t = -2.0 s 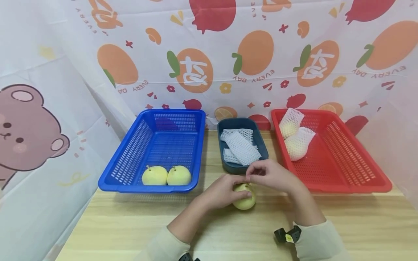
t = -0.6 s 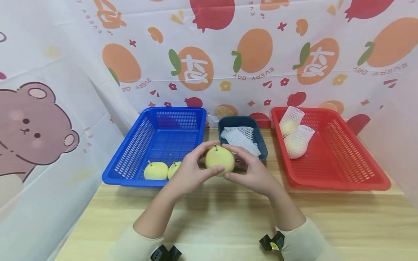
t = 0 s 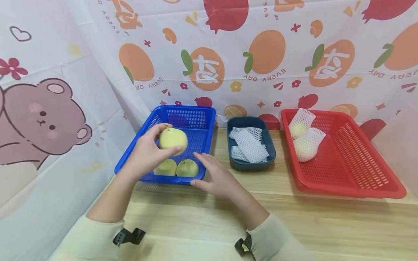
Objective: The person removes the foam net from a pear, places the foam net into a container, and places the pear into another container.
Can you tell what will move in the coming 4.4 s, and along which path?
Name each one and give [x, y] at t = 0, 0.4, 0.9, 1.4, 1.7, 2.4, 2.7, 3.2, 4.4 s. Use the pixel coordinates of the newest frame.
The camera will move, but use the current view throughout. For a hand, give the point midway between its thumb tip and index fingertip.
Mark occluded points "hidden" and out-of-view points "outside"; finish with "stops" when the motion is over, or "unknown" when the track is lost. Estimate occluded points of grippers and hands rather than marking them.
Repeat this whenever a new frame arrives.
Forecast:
yellow pear: [173, 141] [156, 146] [156, 156] stops
yellow pear: [305, 149] [305, 149] [305, 149] [305, 149] [305, 149] [305, 149] [305, 149] [304, 148] [314, 150]
left hand: [166, 137] [149, 140] [145, 150] [146, 149] [152, 140] [176, 179] stops
right hand: [182, 165] [179, 172] [180, 173] [180, 174] [180, 173] [233, 152] [278, 130] [296, 136] [311, 142]

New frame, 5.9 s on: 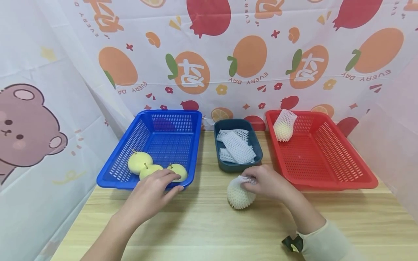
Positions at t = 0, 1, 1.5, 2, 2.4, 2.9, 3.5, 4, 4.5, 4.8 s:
white foam net: [242, 191] [246, 189] [244, 186] [246, 179] [243, 174] [243, 163] [252, 153] [246, 138] [232, 147] [232, 155]
left hand: [170, 184] [234, 184] [232, 178] [232, 179] [229, 178] [229, 172] [237, 180] [239, 188] stops
right hand: [230, 186] [237, 178] [237, 177] [237, 177] [238, 177] [230, 172] [241, 157] [241, 141] [229, 143] [227, 151]

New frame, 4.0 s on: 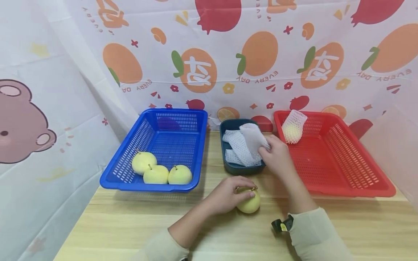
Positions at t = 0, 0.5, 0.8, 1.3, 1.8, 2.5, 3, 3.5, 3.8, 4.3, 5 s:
yellow pear: [248, 200] [247, 201] [247, 202] [248, 200] [248, 201] [249, 200] [225, 177] [176, 146] [170, 154] [170, 158] [169, 158]
white foam net: [254, 141] [240, 149] [239, 157] stops
left hand: [246, 192] [246, 193] [246, 193] [245, 192] [246, 192] [246, 190] [219, 163] [167, 133] [161, 141] [158, 148] [156, 139]
right hand: [249, 143] [235, 144] [233, 153] [223, 158] [223, 160] [225, 159] [225, 161] [225, 161] [225, 161] [224, 161] [228, 157]

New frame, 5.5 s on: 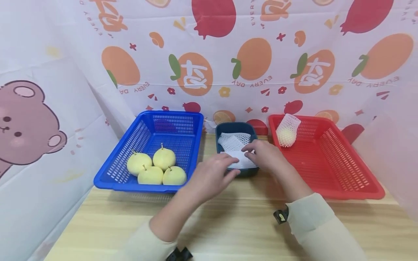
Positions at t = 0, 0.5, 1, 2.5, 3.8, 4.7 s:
white foam net: [240, 159] [230, 154] stops
yellow pear: [286, 136] [286, 136] [285, 135] [280, 153] [240, 198] [239, 194]
white foam net: [288, 129] [288, 129] [286, 129] [280, 147] [240, 192] [240, 185]
left hand: [226, 165] [230, 171] [230, 172] [234, 165] [225, 184] [230, 177]
right hand: [232, 154] [272, 131] [288, 121] [277, 144] [233, 188] [233, 174]

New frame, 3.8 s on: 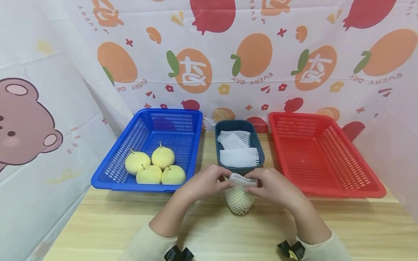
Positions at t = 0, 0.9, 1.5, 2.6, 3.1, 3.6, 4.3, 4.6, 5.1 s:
yellow pear: [240, 199] [239, 195] [239, 196] [239, 196] [238, 196] [238, 196] [238, 196] [237, 196] [234, 190]
white foam net: [240, 193] [240, 186] [241, 172] [260, 137] [235, 130] [231, 141] [229, 145] [228, 141] [235, 143]
left hand: [224, 184] [230, 178] [224, 164] [236, 190] [235, 190] [235, 190] [235, 190] [234, 188] [231, 181]
right hand: [233, 188] [233, 174] [229, 175] [249, 138] [230, 130] [218, 145] [216, 149] [216, 141] [223, 149]

